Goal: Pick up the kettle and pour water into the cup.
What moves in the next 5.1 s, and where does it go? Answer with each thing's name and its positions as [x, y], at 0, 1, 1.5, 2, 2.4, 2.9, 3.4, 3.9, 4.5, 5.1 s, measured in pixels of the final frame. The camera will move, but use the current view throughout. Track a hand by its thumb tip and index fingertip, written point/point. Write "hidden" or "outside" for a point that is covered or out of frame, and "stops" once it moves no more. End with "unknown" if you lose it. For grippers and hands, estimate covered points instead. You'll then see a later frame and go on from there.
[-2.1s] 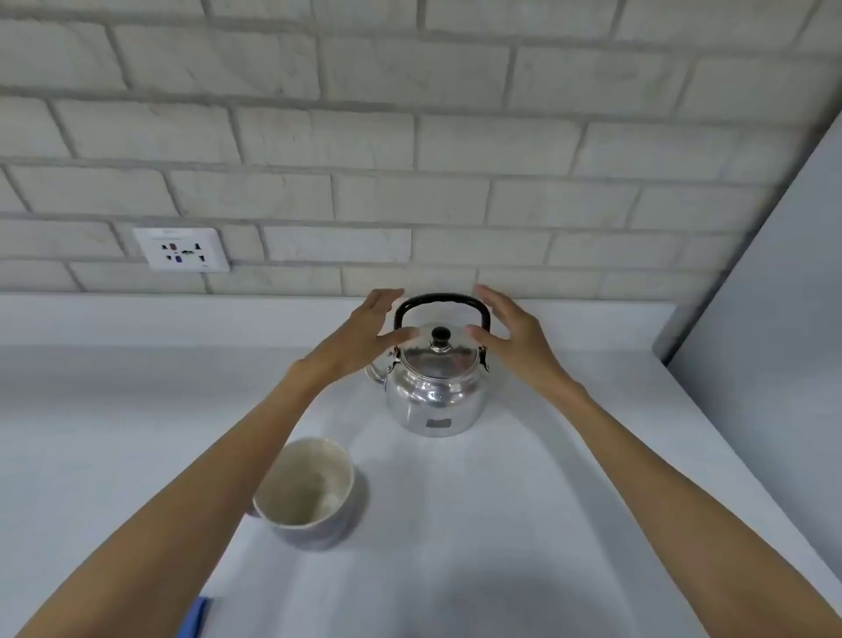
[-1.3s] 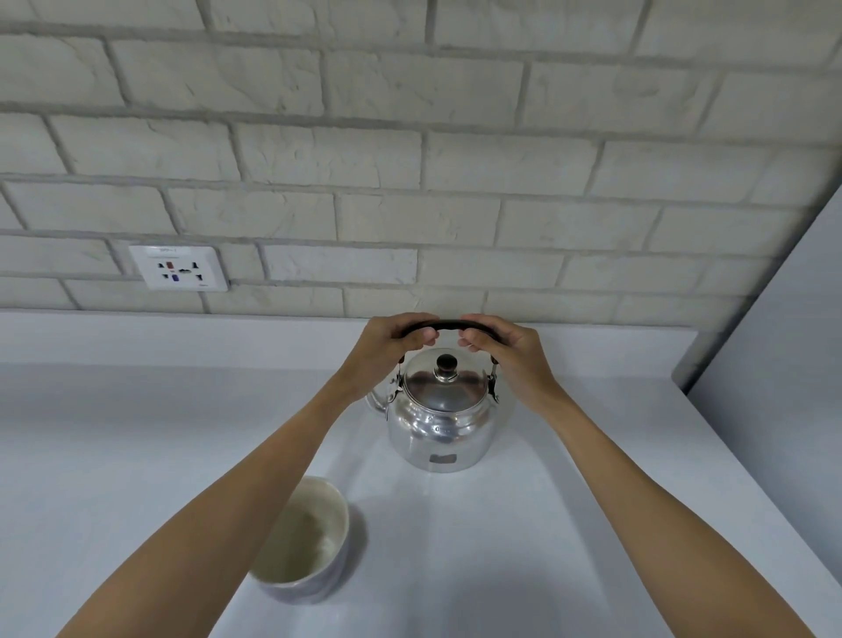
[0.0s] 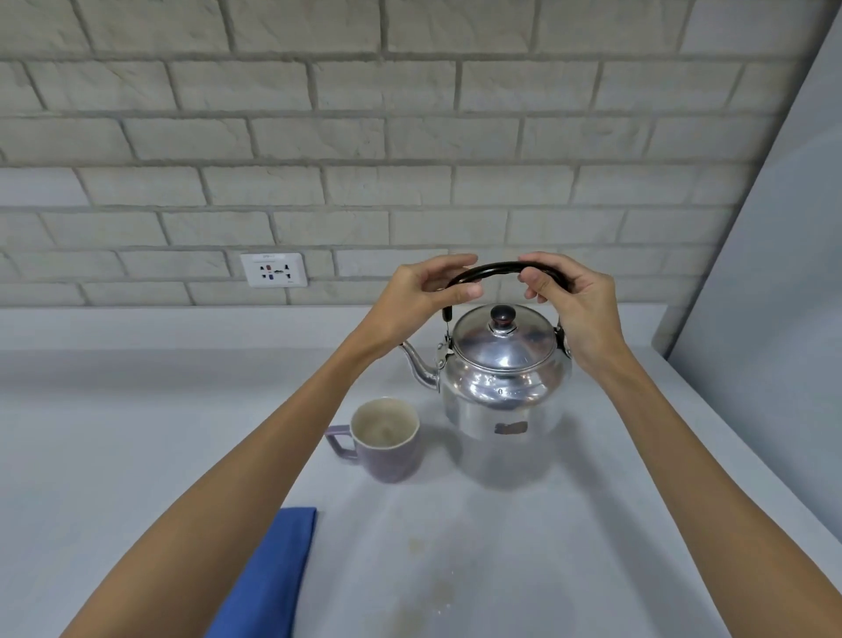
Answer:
silver kettle with black handle: [504, 374] [496, 404] [506, 396] [513, 387] [517, 385] [520, 381] [524, 376] [528, 369] [528, 363] [518, 380]
left hand: [477, 294]/[475, 263] [388, 461]/[384, 391] stops
right hand: [525, 271]/[521, 257] [481, 328]/[476, 309] [477, 318]/[472, 303] [481, 309]/[473, 294] [479, 307]/[472, 291] [478, 304]/[469, 289] [476, 298]/[468, 283] [476, 295]/[466, 279] [469, 290]/[461, 274] [472, 304]/[462, 287]

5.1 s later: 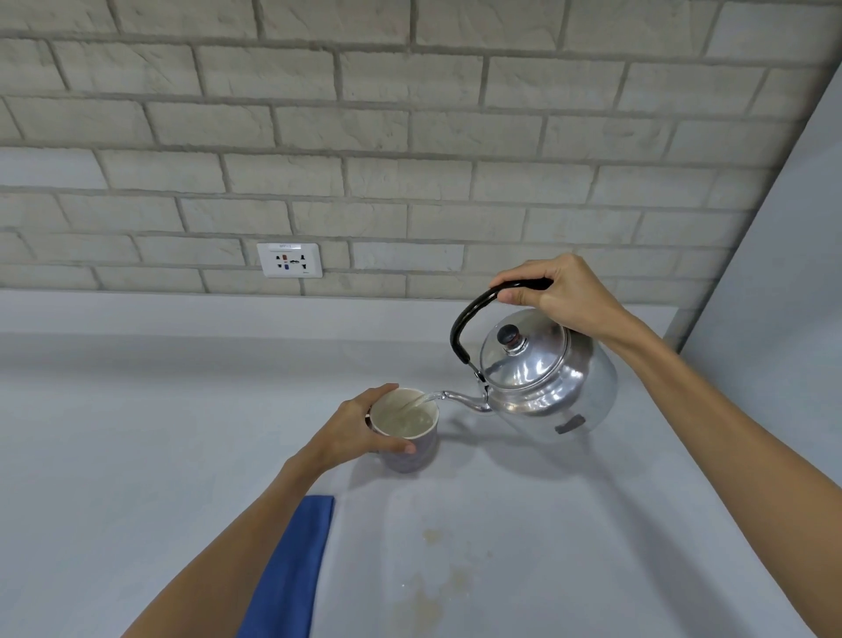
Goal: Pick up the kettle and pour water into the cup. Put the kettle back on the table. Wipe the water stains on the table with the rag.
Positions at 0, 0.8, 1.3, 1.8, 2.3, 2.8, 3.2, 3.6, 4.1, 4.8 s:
silver kettle with black handle: [545, 375] [528, 355] [522, 382] [496, 382] [487, 359] stops
folded blue rag: [291, 576] [291, 576] [291, 576] [291, 576] [291, 576] [291, 576] [291, 576] [291, 576] [291, 576] [310, 552]
left hand: [415, 450]/[401, 385] [418, 399]/[402, 344] [494, 304]/[492, 280] [472, 323]/[477, 312] [469, 303]/[475, 298] [467, 301]/[473, 292] [479, 300]/[480, 272] [477, 309]/[474, 289] [373, 448]/[384, 441] [264, 628]/[220, 578]
right hand: [500, 299]/[490, 282] [566, 250]/[557, 235] [550, 294]/[545, 279] [514, 319]/[512, 305] [506, 301]/[502, 288] [506, 299]/[501, 287] [509, 284]/[505, 265] [514, 285]/[505, 275] [418, 424]/[411, 447] [310, 514]/[334, 490]

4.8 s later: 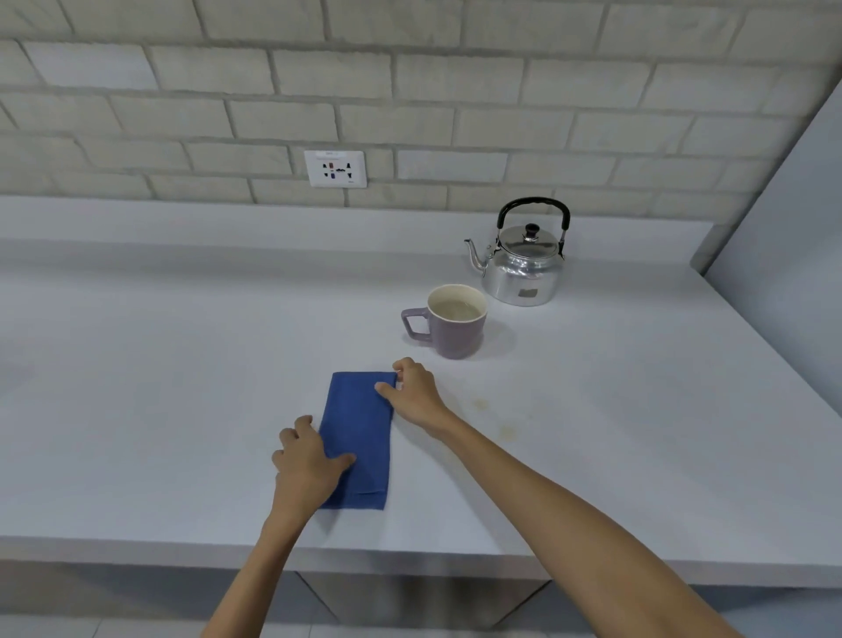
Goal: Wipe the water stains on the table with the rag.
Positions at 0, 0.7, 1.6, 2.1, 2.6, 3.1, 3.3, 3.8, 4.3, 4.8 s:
folded blue rag: [357, 439] [421, 444] [474, 504] [455, 445] [513, 504] [497, 429] [474, 459] [576, 465] [498, 437] [540, 483]
left hand: [353, 457]/[312, 424] [422, 469]/[412, 447] [375, 411]/[367, 380] [379, 413]/[366, 380] [384, 419]/[368, 382] stops
right hand: [380, 382]/[396, 368] [418, 369]/[422, 365] [438, 468]/[432, 432] [418, 400]/[429, 364] [472, 462]/[466, 428] [469, 384]/[470, 354] [442, 413]/[443, 377] [541, 416]/[541, 378] [473, 393]/[479, 360] [512, 434]/[508, 397]

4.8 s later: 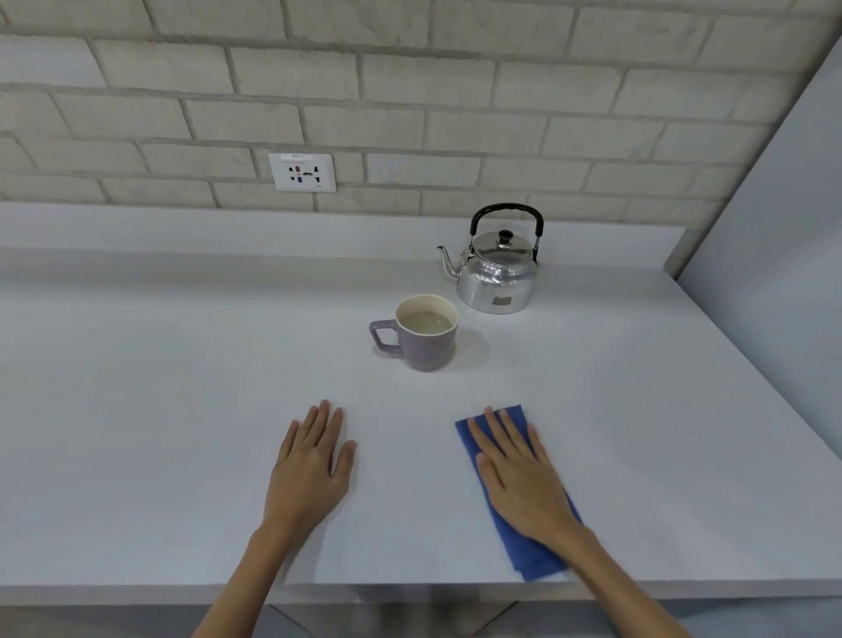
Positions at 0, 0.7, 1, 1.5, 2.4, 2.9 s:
folded blue rag: [518, 491] [416, 470] [410, 497] [385, 483] [292, 460] [290, 458]
left hand: [349, 440]/[336, 402] [349, 442]/[336, 406] [364, 486]/[360, 482] [351, 519]/[345, 502] [293, 480]/[259, 455] [312, 495]/[276, 446]
right hand: [483, 451]/[479, 412] [382, 431]/[396, 395] [376, 419]/[379, 407] [348, 409]/[347, 406] [278, 419]/[268, 376] [290, 419]/[297, 388]

